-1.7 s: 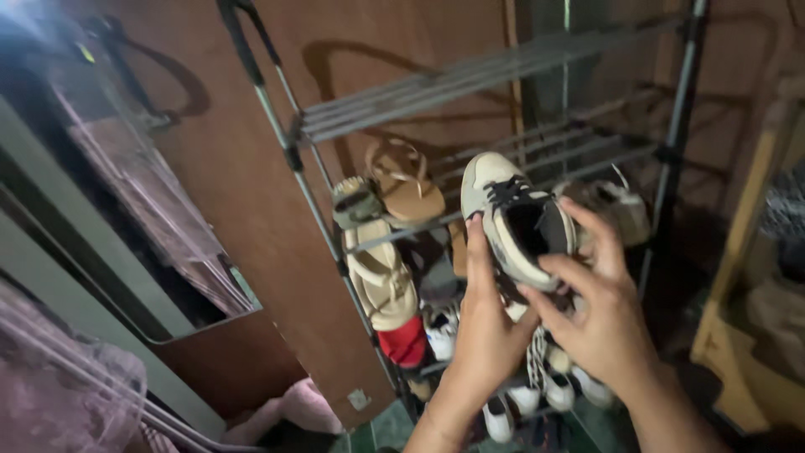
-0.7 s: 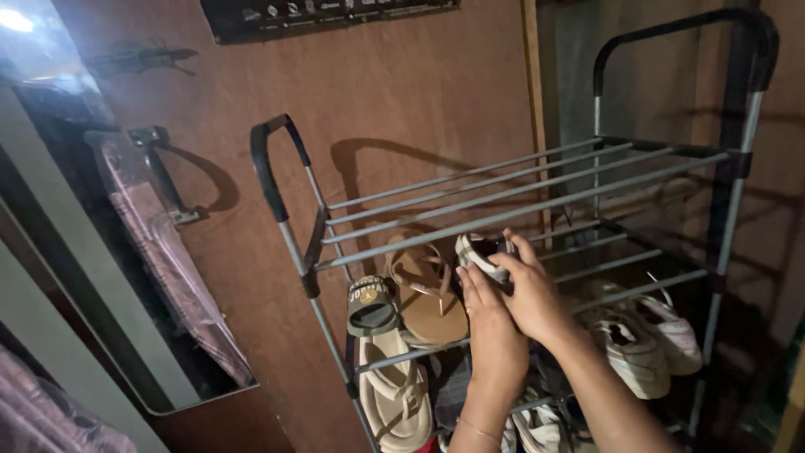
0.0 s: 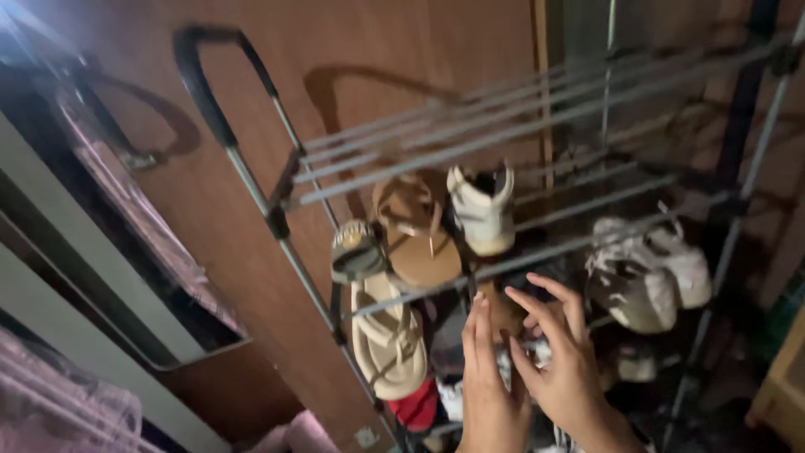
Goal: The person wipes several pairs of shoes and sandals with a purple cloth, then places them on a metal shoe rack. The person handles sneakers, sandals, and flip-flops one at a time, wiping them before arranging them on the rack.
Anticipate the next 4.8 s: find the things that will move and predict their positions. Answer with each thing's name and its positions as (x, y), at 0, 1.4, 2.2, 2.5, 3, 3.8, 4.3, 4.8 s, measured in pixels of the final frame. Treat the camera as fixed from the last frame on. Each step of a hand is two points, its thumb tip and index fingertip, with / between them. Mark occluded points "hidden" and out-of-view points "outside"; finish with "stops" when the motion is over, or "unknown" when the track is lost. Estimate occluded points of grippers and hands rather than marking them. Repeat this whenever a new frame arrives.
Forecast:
white high-top sneaker: hidden outside outside outside outside outside (639, 277) (558, 195)
left hand: (516, 349)/(481, 295) outside outside outside outside outside (684, 354)/(594, 258) (586, 238)/(542, 185)
right hand: (511, 338)/(512, 286) outside outside outside outside outside (659, 313)/(680, 283) (575, 220)/(587, 200)

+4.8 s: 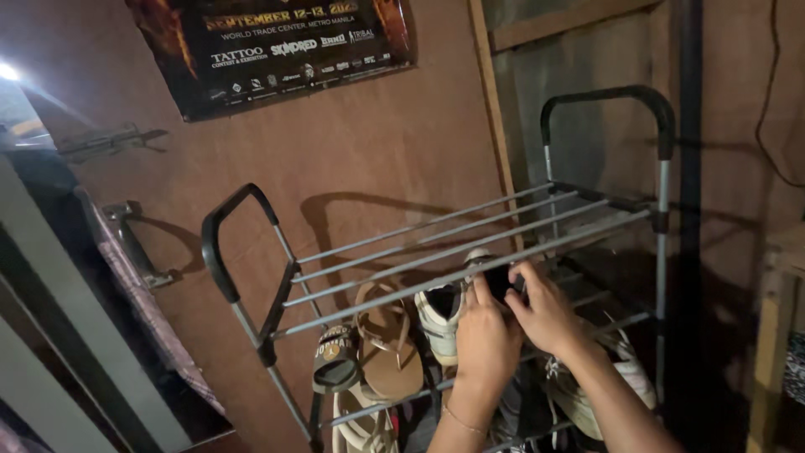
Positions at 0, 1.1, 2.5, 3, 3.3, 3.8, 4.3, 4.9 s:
white high-top sneaker: (491, 277) (483, 295) hidden hidden hidden hidden hidden hidden
left hand: (511, 312)/(474, 271) (495, 346)/(467, 298) outside outside outside outside outside outside
right hand: (509, 295)/(517, 279) (502, 316)/(519, 271) outside outside outside outside outside outside

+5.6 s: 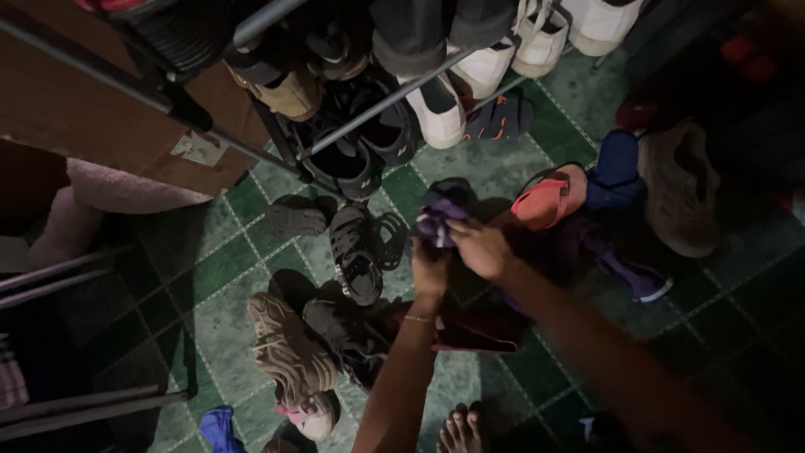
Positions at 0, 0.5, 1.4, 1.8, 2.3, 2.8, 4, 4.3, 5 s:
navy sandal with orange trim: (431, 242) (436, 231) (431, 243) (431, 243) (431, 243) (422, 245) (431, 248) (433, 261) (445, 253)
navy sandal with orange trim: (498, 117) (498, 117) (507, 135) (480, 206) (458, 229) (474, 292) stops
purple cloth: (535, 249) (513, 244) (556, 291) (556, 262) (558, 272) (537, 283) (582, 284) (559, 271) (569, 266)
left hand: (449, 251)/(434, 232) (455, 250)/(425, 233) (488, 157)/(485, 144) (476, 245)/(474, 215) (436, 261)/(435, 242) (434, 263)/(436, 250) (460, 284)/(421, 250) (445, 275)/(439, 258) (458, 276)/(447, 259)
right hand: (462, 246)/(452, 234) (475, 206)/(461, 195) (554, 254)/(562, 231) (554, 211)/(559, 201) (489, 273)/(469, 253) (491, 241)/(479, 235) (523, 242)/(526, 241) (463, 251)/(453, 232) (478, 266)/(462, 251)

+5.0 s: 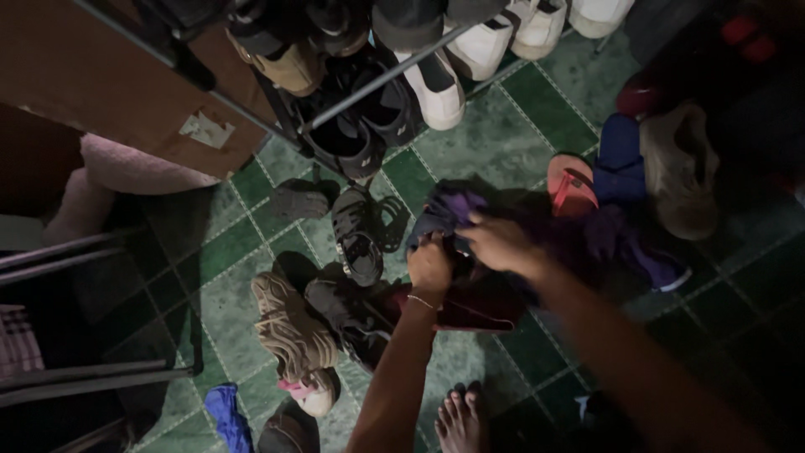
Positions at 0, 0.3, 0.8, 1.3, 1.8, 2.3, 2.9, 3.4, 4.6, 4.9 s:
navy sandal with orange trim: (434, 224) (441, 222) (426, 210) (436, 202) hidden hidden hidden hidden hidden hidden
purple cloth: (560, 239) (582, 254) (653, 174) stops
left hand: (450, 250)/(440, 234) (451, 247)/(440, 239) (432, 267)/(432, 252) (444, 225)/(446, 199) unknown
right hand: (467, 238)/(452, 224) (600, 214)/(585, 209) (470, 242)/(465, 230) (443, 248)/(450, 164) unknown

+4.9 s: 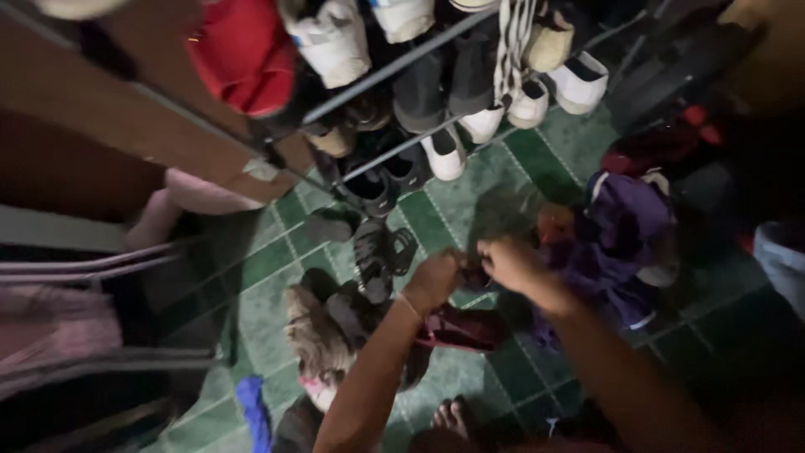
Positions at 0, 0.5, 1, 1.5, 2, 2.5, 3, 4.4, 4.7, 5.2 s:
navy sandal with orange trim: (475, 273) (476, 258) (483, 213) hidden hidden hidden hidden hidden hidden hidden
purple cloth: (610, 258) (610, 258) (610, 258) (610, 258) (610, 258) (610, 258) (610, 258) (610, 258) (610, 258) (580, 261)
left hand: (458, 276)/(462, 266) (457, 272)/(466, 258) (481, 261)/(479, 248) unknown
right hand: (485, 263)/(482, 251) (482, 287)/(480, 261) (474, 270)/(479, 231) unknown

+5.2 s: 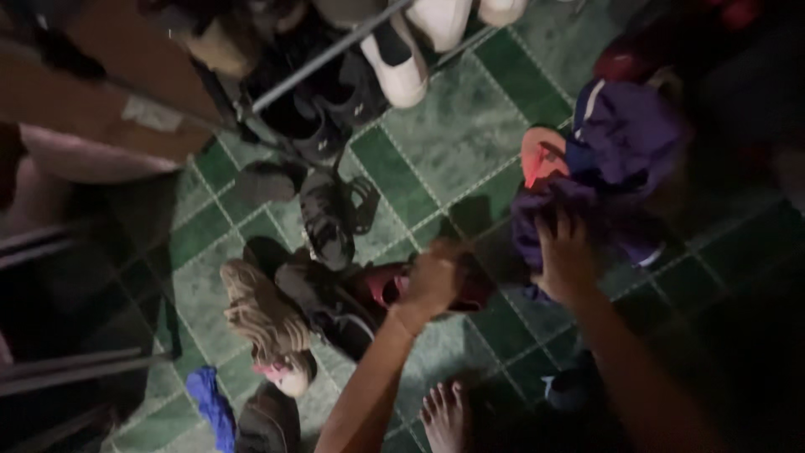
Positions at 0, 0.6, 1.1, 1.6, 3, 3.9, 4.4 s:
purple cloth: (597, 182) (514, 227) (497, 226) (468, 222) (571, 194) (589, 218) (540, 181)
dark red strapped flat shoe: (425, 287) (403, 287) (406, 272) (423, 283) (452, 226) stops
dark red strapped flat shoe: (635, 57) (635, 57) (635, 57) (635, 57) (635, 57) (575, 83) (477, 231)
left hand: (465, 269)/(464, 251) (432, 306)/(386, 301) (406, 281)/(380, 261) (405, 282)/(405, 262) (496, 160)/(491, 141) (550, 105)/(566, 85) (489, 259)/(487, 256)
right hand: (532, 268)/(543, 218) (464, 259)/(472, 231) (460, 254)/(457, 230) (448, 242)/(446, 228) (585, 173)/(604, 131) (624, 204)/(637, 185) (514, 201)/(499, 181)

